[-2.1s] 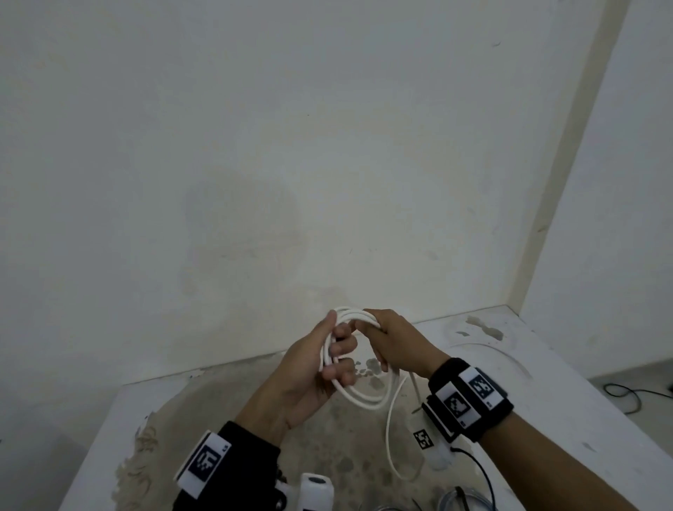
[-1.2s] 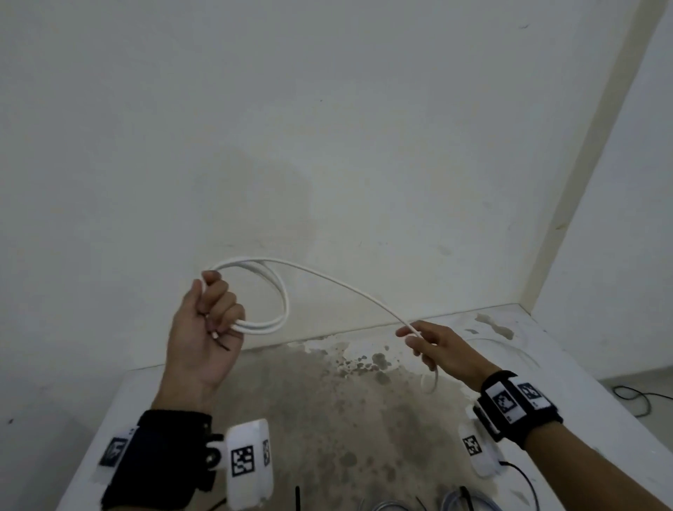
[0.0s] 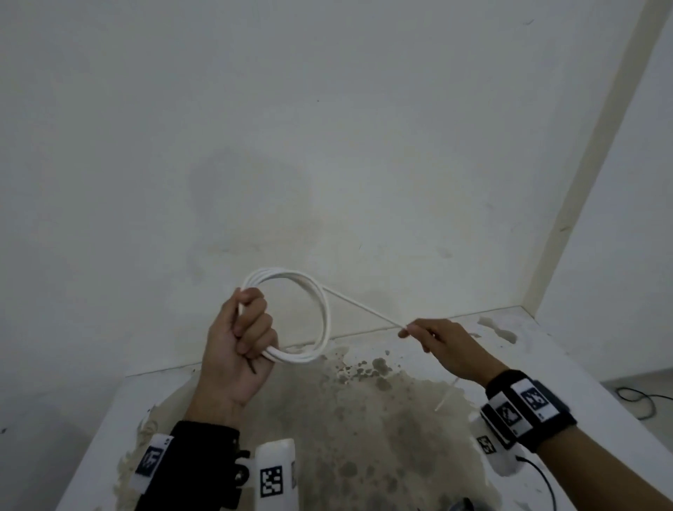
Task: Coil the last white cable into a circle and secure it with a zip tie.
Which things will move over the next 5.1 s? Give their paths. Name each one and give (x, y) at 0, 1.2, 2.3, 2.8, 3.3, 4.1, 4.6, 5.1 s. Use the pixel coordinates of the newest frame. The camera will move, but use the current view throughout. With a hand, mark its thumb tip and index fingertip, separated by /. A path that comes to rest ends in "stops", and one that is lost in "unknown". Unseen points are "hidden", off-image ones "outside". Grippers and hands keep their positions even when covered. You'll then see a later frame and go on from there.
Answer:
white cable: (289, 314) (353, 365) (346, 388) (348, 384) (325, 426) (293, 423) (293, 409) (309, 418)
left hand: (254, 291)/(264, 297) (323, 314)/(325, 338) (323, 333)/(349, 355) (299, 331)/(320, 357) (269, 354)/(314, 367) (240, 366)/(262, 395) (255, 372)/(281, 396) (283, 397)/(311, 420)
right hand: (412, 325)/(401, 339) (407, 358)/(389, 369) (346, 408)/(350, 409) (374, 395)/(393, 366) (357, 376)/(347, 401) (275, 487)/(299, 475) (262, 466)/(262, 452) (278, 448)/(273, 408)

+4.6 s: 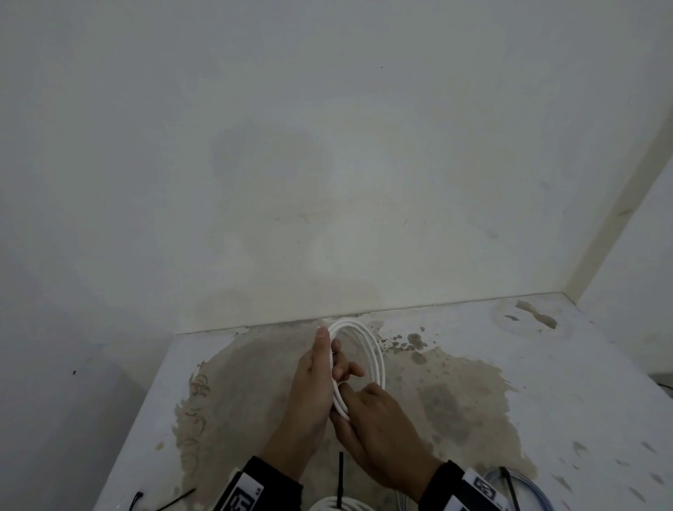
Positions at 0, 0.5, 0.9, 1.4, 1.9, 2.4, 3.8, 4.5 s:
white cable: (356, 366) (369, 376) (360, 395) (288, 432) (260, 467) (298, 470) (367, 398) (369, 400)
black zip tie: (164, 506) (164, 506) (164, 506) (164, 506) (162, 510) (175, 506) (379, 384) (366, 372)
left hand: (322, 329)/(346, 353) (346, 354)/(370, 378) (347, 379)/(365, 401) (210, 449)/(217, 460) outside/(137, 497) outside (361, 417)/(369, 415) (361, 389)/(369, 374)
right hand: (329, 413)/(326, 402) (342, 400)/(334, 364) (342, 413)/(328, 388) (283, 429)/(293, 470) (263, 453)/(278, 496) (307, 459)/(317, 505) (380, 391)/(369, 397) (382, 393)/(371, 381)

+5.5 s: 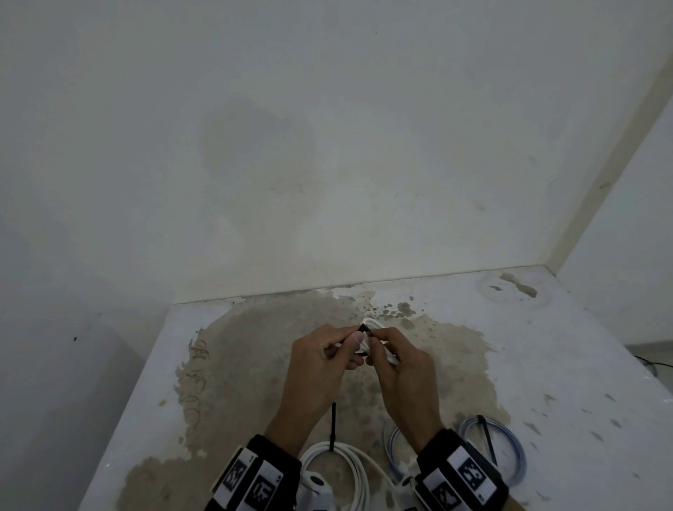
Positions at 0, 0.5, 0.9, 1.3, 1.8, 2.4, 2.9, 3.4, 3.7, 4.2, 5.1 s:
white cable: (370, 342) (371, 342) (381, 346) (413, 366) (426, 384) (421, 360) (419, 365) (421, 360) (416, 360) (427, 364) (428, 365)
black zip tie: (364, 331) (360, 333) (375, 343) (412, 345) (426, 343) (439, 327) (442, 332) (445, 326) (432, 325) (440, 320) (431, 315)
left hand: (358, 335)/(367, 325) (355, 338)/(364, 328) (372, 347)/(381, 343) (410, 353)/(413, 340) (421, 348)/(428, 333) (377, 391)/(378, 428) (371, 346)/(390, 323) (372, 347)/(394, 318) (380, 337)/(400, 310) (435, 335)/(420, 301) (428, 328)/(418, 305)
right hand: (374, 340)/(368, 336) (373, 341)/(367, 331) (385, 348)/(375, 341) (419, 349)/(410, 344) (438, 341)/(421, 340) (461, 319)/(439, 326) (458, 323)/(441, 327) (460, 317)/(444, 319) (448, 315)/(430, 319) (446, 312)/(427, 314) (448, 316)/(431, 308)

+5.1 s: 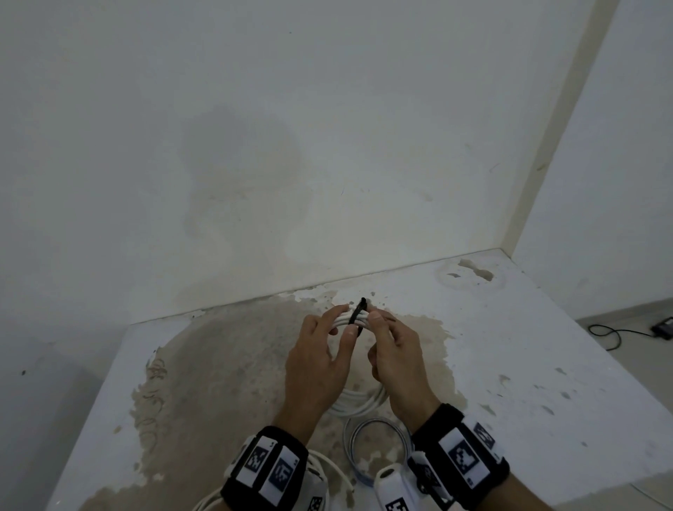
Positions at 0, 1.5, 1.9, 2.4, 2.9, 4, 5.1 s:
white cable: (356, 363) (361, 375) (360, 378) (355, 390) (355, 397) (356, 398) (366, 370)
black zip tie: (359, 313) (366, 319) (361, 334) (356, 345) (366, 337) (374, 325) (371, 301)
left hand: (352, 327)/(348, 304) (361, 327)/(364, 318) (363, 317)/(364, 316) (361, 327)/(368, 343) (366, 334)/(371, 344) (366, 342)/(368, 347) (364, 327)/(367, 314)
right hand: (375, 312)/(358, 306) (378, 310)/(369, 319) (375, 314)/(367, 318) (372, 320)/(367, 330) (379, 322)/(368, 333) (375, 331)/(371, 337) (404, 350)/(393, 332)

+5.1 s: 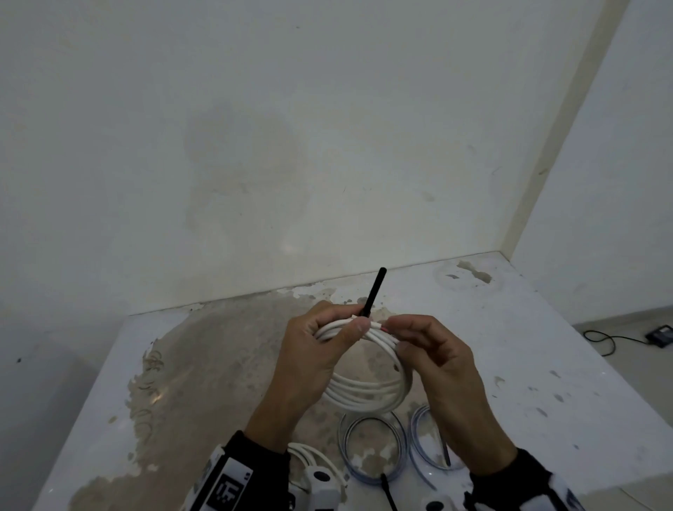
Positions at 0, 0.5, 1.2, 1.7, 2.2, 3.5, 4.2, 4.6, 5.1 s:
white cable: (364, 366) (376, 380) (377, 402) (367, 365) (369, 365) (370, 368) (370, 377) (366, 389) (372, 393)
black zip tie: (371, 297) (385, 310) (386, 321) (343, 288) (331, 288) (339, 299) (336, 303) (348, 311) (353, 315)
left hand: (363, 323)/(367, 310) (372, 338)/(378, 325) (382, 339)/(386, 342) (340, 312)/(351, 307) (334, 310)/(347, 299) (342, 321)/(348, 307) (335, 327)/(346, 308) (354, 335)/(351, 316) (350, 341)/(348, 349)
right hand: (402, 347)/(391, 329) (420, 344)/(413, 327) (389, 313)/(392, 326) (454, 316)/(442, 306) (410, 358)/(389, 364) (395, 325)/(384, 320) (400, 336)/(387, 334) (395, 352)/(377, 342) (401, 348)/(382, 343)

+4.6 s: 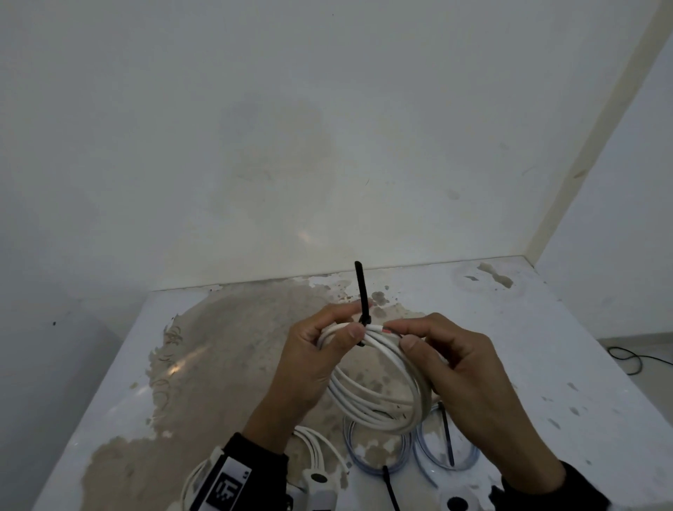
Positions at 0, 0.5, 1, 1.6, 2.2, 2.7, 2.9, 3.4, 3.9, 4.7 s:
white cable: (375, 377) (382, 381) (347, 364) (296, 335) (286, 325) (296, 325) (312, 319) (298, 310) (289, 344) (297, 344)
black zip tie: (363, 300) (368, 303) (345, 296) (290, 269) (270, 250) (266, 249) (299, 246) (298, 235) (299, 268) (323, 279)
left hand: (367, 324)/(366, 305) (363, 329)/(361, 336) (342, 320)/(333, 319) (292, 296)/(288, 290) (271, 271)/(276, 274) (268, 263)/(269, 281) (280, 277)/(294, 286) (253, 265)/(263, 302) (272, 273)/(297, 282) (306, 280)/(322, 309)
right hand: (407, 344)/(390, 333) (413, 340)/(395, 334) (376, 341)/(357, 324) (345, 319)/(330, 304) (326, 313)/(311, 290) (346, 298)/(335, 335) (372, 291)/(357, 338) (352, 282)/(333, 303) (332, 273)/(319, 275) (325, 259)/(320, 263)

